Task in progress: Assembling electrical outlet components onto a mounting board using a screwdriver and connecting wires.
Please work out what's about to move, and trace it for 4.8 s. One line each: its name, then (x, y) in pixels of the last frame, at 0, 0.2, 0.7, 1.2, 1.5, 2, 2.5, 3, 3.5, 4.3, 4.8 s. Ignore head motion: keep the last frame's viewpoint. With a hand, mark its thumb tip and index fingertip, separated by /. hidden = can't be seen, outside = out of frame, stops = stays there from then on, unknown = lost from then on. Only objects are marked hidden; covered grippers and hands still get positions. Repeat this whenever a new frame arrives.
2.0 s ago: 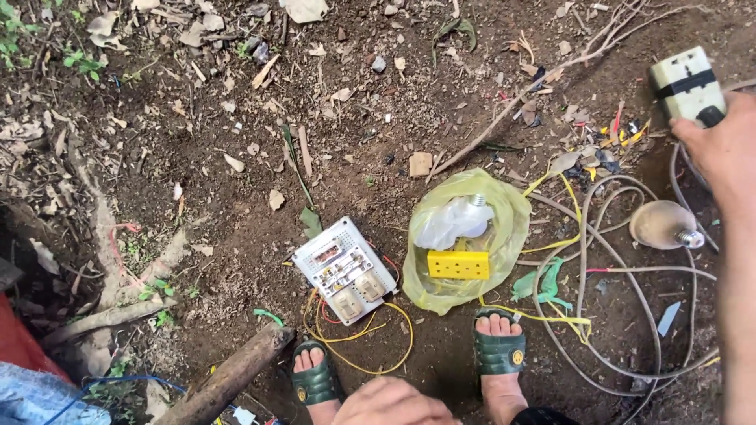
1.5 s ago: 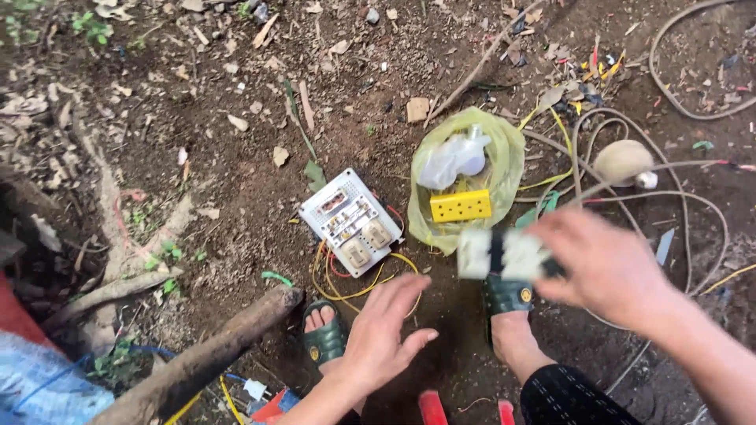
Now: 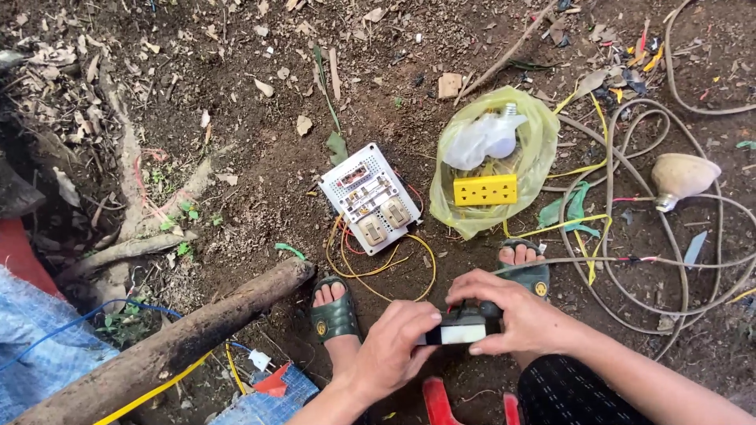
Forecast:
white socket cover: (456, 334) (444, 328) (450, 316) (444, 317) (443, 311) (447, 304) (445, 308) (447, 301) (445, 307) (467, 282) (480, 267)
dark socket base with metal contacts: (456, 320) (446, 313) (450, 305) (444, 303) (443, 297) (446, 290) (445, 295) (446, 286) (442, 286) hidden hidden
black-handled screwdriver: (489, 311) (492, 317) (494, 316) (481, 326) (479, 319) (488, 313) (481, 318) (484, 317) (478, 327) (529, 275) (546, 263)
black electrical tape strip: (433, 334) (433, 323) (433, 311) (427, 306) (428, 302) (431, 295) (428, 302) (430, 292) (430, 282) (465, 267) (483, 255)
left hand: (436, 346)/(436, 314) (440, 342)/(422, 302) (428, 326)/(420, 309) (418, 312)/(412, 305) (420, 304)/(418, 300) (420, 302)/(413, 290) (422, 304)/(418, 301) (419, 308)/(416, 297) (428, 302)/(420, 301) (426, 329)/(427, 321) (425, 303)/(413, 263)
right hand: (480, 352)/(452, 302) (476, 339)/(458, 311) (473, 331)/(460, 301) (466, 327)/(456, 301) (465, 322)/(458, 296) (468, 314)/(464, 287) (465, 319)/(460, 290) (466, 313)/(464, 285) (464, 320)/(460, 291) (505, 293)/(495, 275) (520, 283)/(506, 256)

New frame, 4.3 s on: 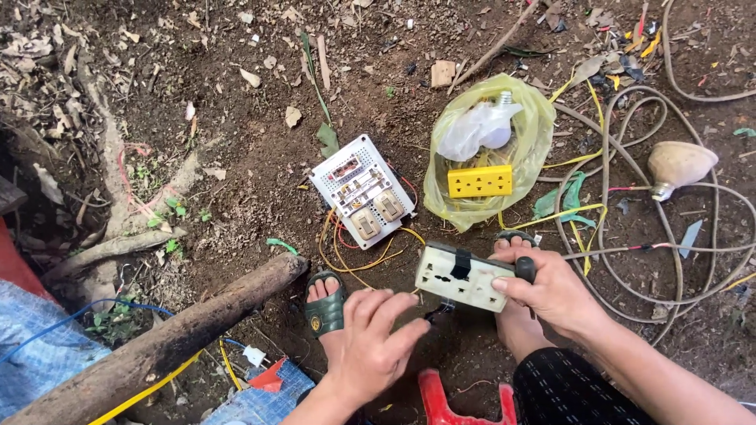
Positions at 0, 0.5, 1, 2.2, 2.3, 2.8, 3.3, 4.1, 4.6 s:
white socket cover: (463, 279) (476, 263) (457, 309) (453, 295) (452, 300) (447, 316) (446, 312) (464, 283) (487, 290)
dark socket base with metal contacts: hidden hidden hidden (468, 310) (481, 297) (466, 313) (468, 310) (465, 306) (486, 318)
black-handled screwdriver: (526, 272) (543, 259) (509, 287) (495, 282) (489, 292) (475, 314) (476, 304) (513, 266) (537, 263)
black electrical tape strip: (461, 264) (479, 252) (442, 295) (444, 319) (438, 318) hidden hidden (444, 272) (466, 278)
left hand: (420, 330)/(422, 322) (419, 303)/(407, 261) (427, 320)/(432, 274) (439, 331)/(424, 285) (450, 338)/(430, 276) (456, 347)/(438, 299) (448, 344)/(432, 300) (458, 369)/(467, 347) (412, 352)/(411, 323)
right hand: (502, 290)/(491, 271) (517, 280)/(503, 252) (496, 314)/(472, 283) (470, 317)/(468, 269) (467, 326)/(465, 279) (458, 348)/(453, 296) (459, 344)/(454, 299) (485, 293)/(482, 257) (521, 307)/(494, 253)

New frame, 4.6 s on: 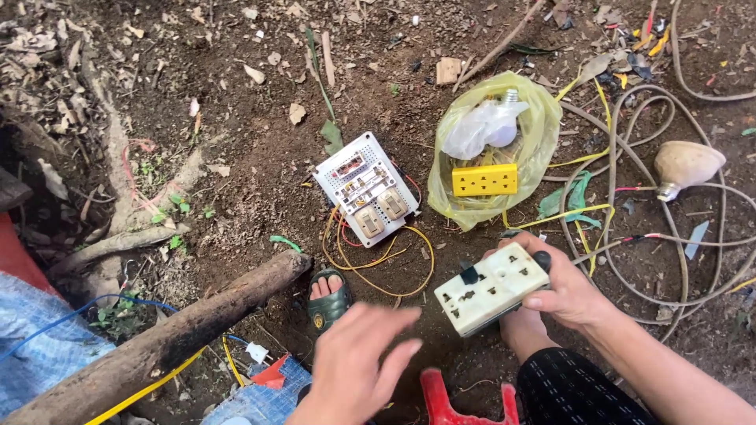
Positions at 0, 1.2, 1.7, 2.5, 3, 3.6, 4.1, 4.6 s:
white socket cover: (490, 287) (431, 311) (416, 344) (396, 258) (422, 244) stops
dark socket base with metal contacts: (494, 316) (479, 345) (588, 215) (583, 200) (580, 191) stops
black-handled screwdriver: (541, 261) (529, 306) (644, 235) (567, 202) (462, 172) (461, 150) (358, 167) (373, 169)
yellow socket block: (484, 179) (484, 179) (484, 179) (484, 179) (491, 179) (456, 160) (427, 174) (427, 174)
left hand: (415, 349)/(415, 319) (391, 305)/(419, 319) (402, 383)/(412, 313) (385, 280)/(371, 246) (346, 302)/(337, 286) unknown
right hand: (525, 305)/(498, 250) (508, 366)/(484, 306) (594, 251)/(627, 207) (553, 203)/(554, 190) (471, 164)/(470, 161) (463, 161)/(470, 152) (362, 176)/(358, 167) (364, 172)/(365, 173)

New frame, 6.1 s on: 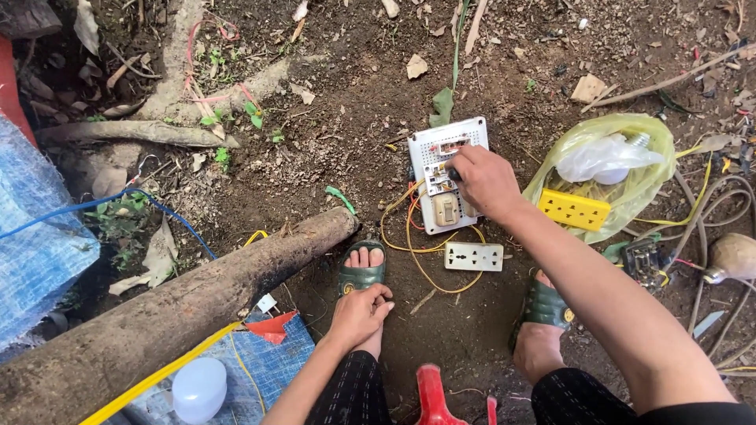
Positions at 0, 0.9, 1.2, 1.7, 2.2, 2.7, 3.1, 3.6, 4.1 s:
black-handled screwdriver: (454, 172) (464, 171) (463, 173) (454, 175) (453, 174) (465, 163) (493, 159) (511, 161) (496, 167)
left hand: (385, 309)/(387, 298) (386, 307)/(387, 297) (387, 306)/(388, 297) (387, 305)/(389, 297) (386, 306)/(389, 297) (386, 305)/(388, 296) (385, 304)/(388, 295) (389, 297)/(392, 289) (432, 188)/(419, 174)
right hand: (452, 171)/(454, 167) (457, 176)/(457, 166) (457, 176)/(457, 167) (454, 177)/(460, 167) (450, 177)/(462, 169) (468, 172)/(464, 161) (490, 167)/(488, 160) (501, 171)/(504, 161) (484, 178)/(483, 160)

